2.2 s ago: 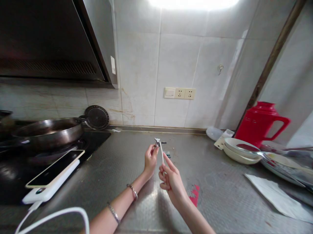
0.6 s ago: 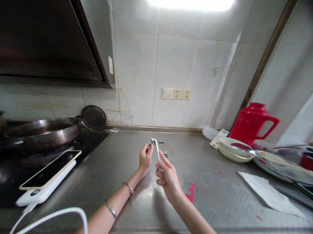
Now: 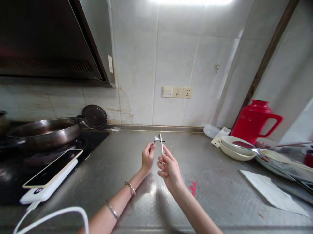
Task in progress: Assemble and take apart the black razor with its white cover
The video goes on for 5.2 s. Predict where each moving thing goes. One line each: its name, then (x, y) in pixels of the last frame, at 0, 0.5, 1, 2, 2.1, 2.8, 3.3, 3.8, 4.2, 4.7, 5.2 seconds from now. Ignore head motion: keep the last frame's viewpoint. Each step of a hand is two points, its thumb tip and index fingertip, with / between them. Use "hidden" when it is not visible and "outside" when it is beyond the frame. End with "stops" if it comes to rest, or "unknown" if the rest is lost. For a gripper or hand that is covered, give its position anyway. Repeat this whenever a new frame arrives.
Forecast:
black and silver razor handle: (154, 144) (151, 144) (150, 144) (154, 145) (155, 145) (158, 150) (154, 145) (155, 150) (156, 150) (157, 150) hidden
white toothbrush: (162, 150) (159, 156) (173, 138) (169, 145) (170, 146) (169, 147) (174, 142) (168, 147) (170, 149) stops
left hand: (155, 146)/(156, 148) (152, 145)/(154, 149) (154, 145)/(152, 146) (155, 146)/(157, 148) (156, 147)/(158, 149) (160, 149)/(161, 152) (156, 147)/(157, 147) (154, 153)/(160, 148) (154, 154)/(160, 150) (157, 154)/(161, 151) unknown
right hand: (161, 157)/(163, 147) (158, 160)/(160, 152) (171, 138)/(170, 134) (168, 144)/(164, 145) (168, 145)/(164, 146) (167, 146)/(165, 149) (174, 142)/(172, 145) (168, 148)/(167, 149) (169, 149)/(169, 152) stops

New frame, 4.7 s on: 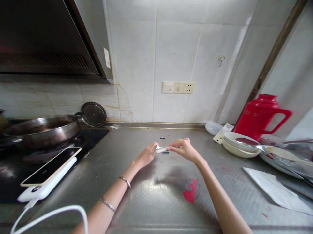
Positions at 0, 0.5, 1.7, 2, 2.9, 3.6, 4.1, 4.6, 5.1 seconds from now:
white toothbrush: (170, 148) (170, 147) (165, 149) (165, 154) (164, 156) (170, 136) (164, 144) (167, 142) (167, 144)
right hand: (168, 147)/(169, 150) (168, 146)/(169, 149) (165, 148)/(163, 150) (163, 153)/(162, 156) (164, 153)/(162, 156) (169, 137)/(168, 139) (162, 142)/(164, 147) stops

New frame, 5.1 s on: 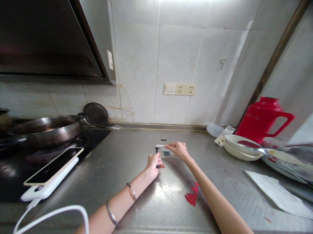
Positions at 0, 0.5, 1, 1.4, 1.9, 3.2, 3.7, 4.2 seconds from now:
black and silver razor handle: (157, 155) (158, 155) (157, 155) (158, 155) (156, 149) stops
white toothbrush: (169, 146) (170, 145) (170, 146) (170, 144) (175, 137) (163, 163) stops
left hand: (160, 153)/(161, 154) (160, 153)/(161, 154) (160, 153)/(161, 154) (162, 152)/(162, 154) (160, 146)/(160, 148) (160, 143)/(159, 146) (160, 145)/(160, 147) (160, 146)/(160, 147)
right hand: (165, 145)/(167, 150) (166, 145)/(168, 149) (167, 145)/(169, 149) (166, 145)/(169, 149) (174, 138)/(172, 139) (160, 156)/(164, 159) (169, 150)/(168, 149) (167, 151)/(167, 152)

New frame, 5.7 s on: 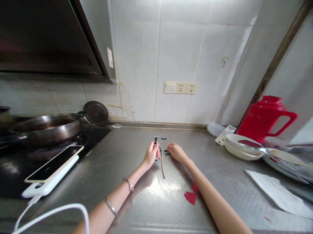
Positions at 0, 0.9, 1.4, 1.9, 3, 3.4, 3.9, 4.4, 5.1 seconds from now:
black and silver razor handle: (156, 146) (151, 142) (161, 148) (161, 148) (161, 148) (161, 149) (162, 149) (156, 147) (155, 146)
black and teal razor cartridge: hidden (163, 141) (163, 139) (162, 139) (161, 140) (161, 141) (162, 141) (155, 134) (153, 133)
left hand: (159, 144)/(159, 146) (154, 142)/(156, 143) (164, 151)/(162, 150) (165, 152)/(162, 151) (165, 152)/(162, 151) (166, 152)/(162, 151) (166, 151)/(162, 151) (157, 142)/(158, 140) (154, 141)/(157, 141)

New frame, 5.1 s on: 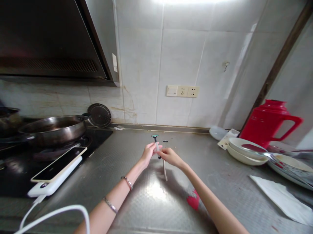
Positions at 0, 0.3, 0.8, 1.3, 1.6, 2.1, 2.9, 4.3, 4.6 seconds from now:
black and silver razor handle: (157, 148) (160, 155) (159, 158) (159, 161) stops
black and teal razor cartridge: (155, 136) (157, 146) (157, 150) stops
left hand: (156, 143)/(159, 143) (149, 144)/(151, 143) (150, 145)/(152, 144) (151, 147)/(153, 145) (155, 140)/(156, 139) (164, 140)/(163, 142) (165, 139)/(166, 141) (162, 143)/(162, 141) (167, 147)/(166, 145)
right hand: (158, 152)/(162, 159) (161, 156)/(166, 163) (161, 161)/(162, 164) (172, 148)/(173, 155) (179, 148)/(180, 154) (179, 149)/(179, 154) (179, 149)/(179, 154) (170, 143)/(168, 146) (168, 143)/(166, 145)

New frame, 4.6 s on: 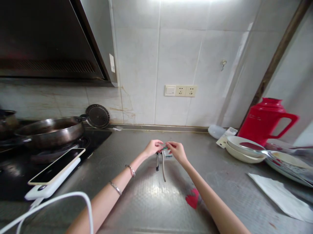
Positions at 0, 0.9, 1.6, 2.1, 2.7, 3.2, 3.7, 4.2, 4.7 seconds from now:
black and silver razor handle: (157, 162) (157, 162) (157, 162) (157, 162) (157, 162) (157, 162) (158, 160) (157, 148) (165, 147)
black and teal razor cartridge: (156, 150) (156, 150) (156, 150) (156, 150) (156, 150) (156, 150) (157, 150) (157, 139) (165, 136)
black and teal razor cartridge: (164, 145) (164, 141) (163, 142) (169, 147) (168, 153) (168, 154) (168, 154) (168, 154) hidden
left hand: (165, 147)/(164, 145) (165, 143)/(163, 141) (166, 143)/(164, 142) (157, 138)/(155, 138) (155, 137)/(154, 138) (156, 138)/(155, 140) (161, 163)/(157, 162) (158, 153)/(156, 158) (166, 155)/(162, 157)
right hand: (167, 143)/(165, 144) (166, 144)/(166, 144) (166, 145)/(165, 145) (172, 148)/(172, 147) (172, 153)/(171, 153) (173, 151)/(171, 150) (175, 149)/(173, 149) (166, 145)/(166, 143) (165, 145)/(165, 145)

